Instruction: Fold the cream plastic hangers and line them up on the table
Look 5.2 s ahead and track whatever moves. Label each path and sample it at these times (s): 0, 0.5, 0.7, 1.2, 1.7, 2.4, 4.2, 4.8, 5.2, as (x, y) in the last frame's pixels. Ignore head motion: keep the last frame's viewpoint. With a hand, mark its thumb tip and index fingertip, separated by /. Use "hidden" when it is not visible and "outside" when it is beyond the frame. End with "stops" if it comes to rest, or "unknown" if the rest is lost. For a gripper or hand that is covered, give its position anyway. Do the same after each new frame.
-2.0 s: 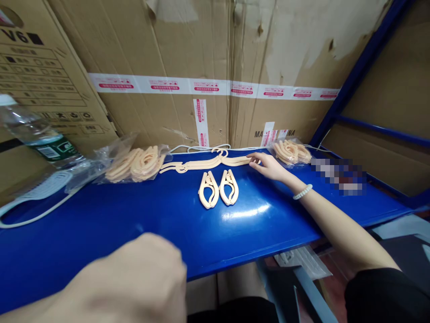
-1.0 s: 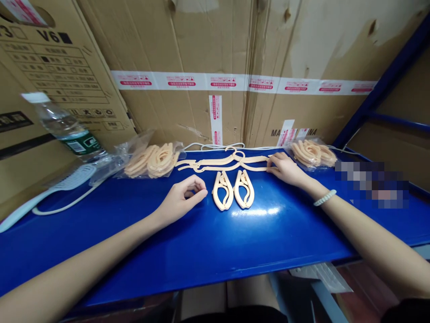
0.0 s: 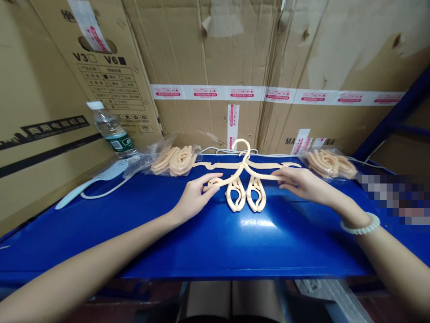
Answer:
cream folding plastic hanger: (243, 167) (243, 164) (242, 163) (244, 202) (242, 203) (258, 199) (271, 194) stops
cream folding plastic hanger: (246, 163) (246, 163) (246, 163) (246, 163) (246, 163) (246, 163) (246, 163) (249, 166) (258, 160)
left hand: (219, 186)/(222, 175) (219, 181)/(219, 171) (219, 178)/(217, 168) (228, 189)/(219, 166) (234, 196)/(227, 182) (233, 199)/(233, 195) (234, 213)/(242, 198) (223, 189)/(225, 183) (220, 185)/(220, 180)
right hand: (279, 182)/(273, 180) (286, 170)/(275, 160) (276, 173)/(273, 157) (268, 179)/(270, 171) (253, 202)/(243, 194) (266, 194)/(254, 183) unknown

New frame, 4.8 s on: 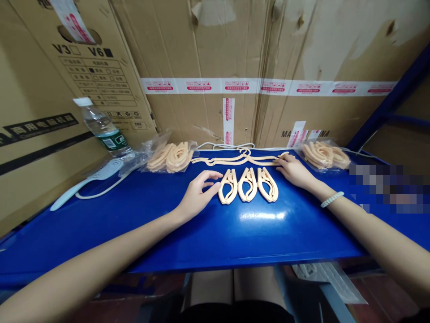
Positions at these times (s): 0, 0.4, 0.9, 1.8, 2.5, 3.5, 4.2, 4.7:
cream folding plastic hanger: (246, 159) (255, 151) (265, 132) (242, 160) (245, 192) (240, 194) (287, 184) (285, 183)
left hand: (221, 183)/(223, 177) (218, 179)/(218, 174) (214, 171)/(212, 162) (219, 176)/(215, 165) (227, 180)/(220, 173) (233, 189)/(228, 185) (223, 185)/(221, 176) (220, 181)/(218, 173)
right hand: (277, 167)/(273, 164) (282, 163)/(284, 164) (291, 153)/(293, 154) (285, 156)/(282, 153) (269, 168)/(270, 158) (251, 197)/(240, 194) (293, 193)/(278, 176) (289, 179)/(285, 175)

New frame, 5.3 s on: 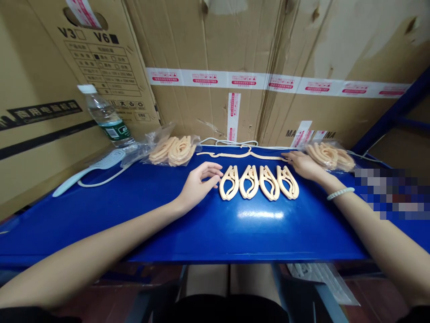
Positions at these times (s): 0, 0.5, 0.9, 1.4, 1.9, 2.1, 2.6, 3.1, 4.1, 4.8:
cream folding plastic hanger: (249, 153) (255, 154) (267, 128) (240, 147) (238, 147) (238, 144) (247, 167) (239, 188) (240, 188) (328, 185)
left hand: (221, 178)/(221, 169) (220, 176)/(219, 167) (216, 168)/(214, 161) (220, 172)/(217, 153) (217, 169)/(220, 162) (217, 168)/(219, 160) (219, 168)/(214, 156) (230, 179)/(220, 170) (236, 189)/(230, 184) (227, 182)/(228, 175)
right hand: (286, 161)/(279, 156) (289, 163)/(289, 163) (303, 155)/(305, 152) (286, 164)/(287, 161) (292, 159)/(280, 153) (288, 163)/(287, 139) (289, 156)/(282, 154) (261, 189)/(257, 183) (259, 206)/(243, 185) (316, 183)/(307, 180)

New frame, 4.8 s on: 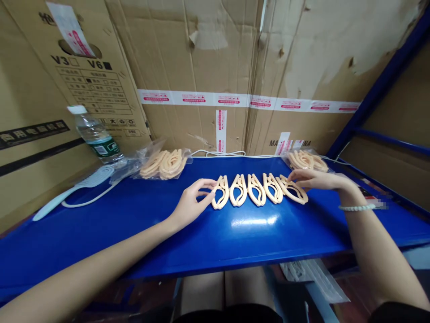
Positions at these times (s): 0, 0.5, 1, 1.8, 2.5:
cream folding plastic hanger: (220, 193) (222, 195) (204, 171) (199, 164) (199, 164)
cream folding plastic hanger: (238, 191) (240, 193) (220, 169) (214, 163) (214, 163)
cream folding plastic hanger: (256, 190) (256, 190) (234, 168) (228, 163) (228, 163)
cream folding plastic hanger: (272, 188) (280, 193) (250, 167) (243, 163) (243, 163)
cream folding plastic hanger: (293, 189) (291, 187) (262, 167) (278, 178) (304, 196)
empty clear plastic bag: (128, 167) (128, 167) (128, 167) (173, 149) (239, 212)
left hand: (217, 191)/(218, 185) (239, 215)/(242, 195) (228, 189)/(228, 172) (185, 156)/(187, 157) (247, 263)/(246, 241)
right hand: (294, 187)/(288, 184) (279, 208)/(272, 183) (236, 183)/(233, 169) unknown

